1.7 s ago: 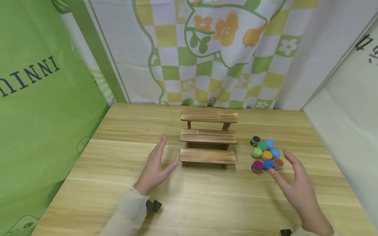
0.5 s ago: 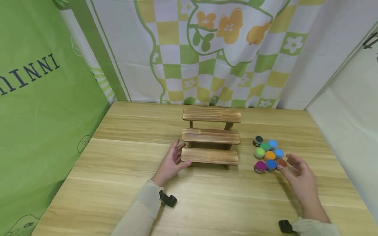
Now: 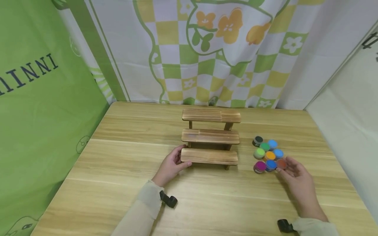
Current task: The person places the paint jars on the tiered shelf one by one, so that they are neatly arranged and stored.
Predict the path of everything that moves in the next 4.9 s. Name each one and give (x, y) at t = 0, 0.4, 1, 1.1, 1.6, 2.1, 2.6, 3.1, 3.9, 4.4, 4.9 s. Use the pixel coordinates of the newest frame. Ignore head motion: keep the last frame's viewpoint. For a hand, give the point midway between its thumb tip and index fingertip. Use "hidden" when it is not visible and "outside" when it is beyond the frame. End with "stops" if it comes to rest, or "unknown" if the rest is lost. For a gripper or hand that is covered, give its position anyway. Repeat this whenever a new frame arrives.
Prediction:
rust-brown paint jar: (281, 165) (281, 165) (281, 165) (281, 166) (283, 166) (290, 162) (279, 157) (266, 150) (252, 138) (240, 134) (230, 130)
right hand: (283, 161) (282, 163) (282, 163) (282, 163) (284, 163) (290, 160) (279, 155) (268, 148) (253, 136) (242, 134) (232, 129)

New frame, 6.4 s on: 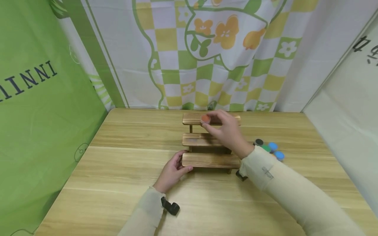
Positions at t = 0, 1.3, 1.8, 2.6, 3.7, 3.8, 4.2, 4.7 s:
rust-brown paint jar: (206, 120) (193, 115) stops
right hand: (206, 120) (195, 115) (195, 113) (211, 117) (246, 131) (250, 132) (260, 136) (270, 139)

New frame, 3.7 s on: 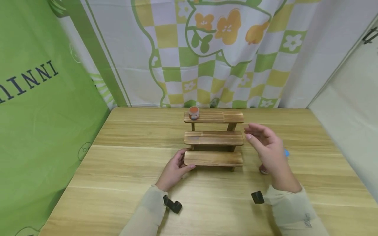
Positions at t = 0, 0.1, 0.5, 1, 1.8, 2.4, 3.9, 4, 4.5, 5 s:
right hand: (249, 129) (253, 130) (264, 133) (273, 137) (286, 144) (286, 147) (284, 151) (285, 151) (288, 149) (289, 148)

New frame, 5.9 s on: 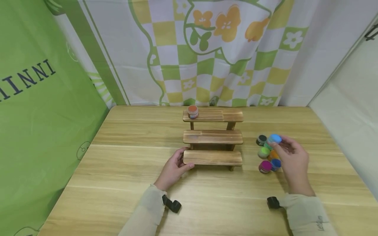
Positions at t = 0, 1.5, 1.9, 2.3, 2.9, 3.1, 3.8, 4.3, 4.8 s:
light blue paint jar: (274, 140) (254, 118) (244, 115) (231, 114) (220, 113) (219, 113) (214, 112) stops
right hand: (275, 139) (255, 118) (246, 115) (233, 113) (223, 113) (221, 113) (217, 112) stops

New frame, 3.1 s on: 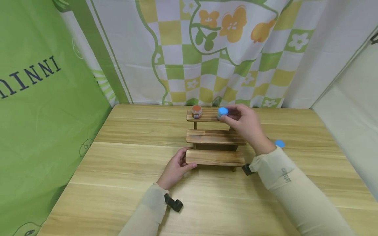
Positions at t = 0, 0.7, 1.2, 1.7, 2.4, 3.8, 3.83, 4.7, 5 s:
right hand: (225, 113) (221, 112) (220, 112) (220, 111) (225, 112) (246, 125) (247, 125) (259, 135) (263, 138)

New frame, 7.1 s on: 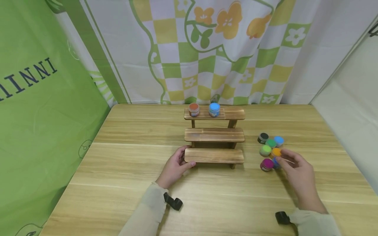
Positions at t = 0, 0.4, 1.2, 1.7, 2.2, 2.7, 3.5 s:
dark blue paint jar: (276, 162) (277, 162) (278, 162) (279, 162) (283, 158) (276, 153) (265, 139)
right hand: (280, 152) (281, 155) (278, 159) (280, 159) (284, 155) (277, 150) (267, 137)

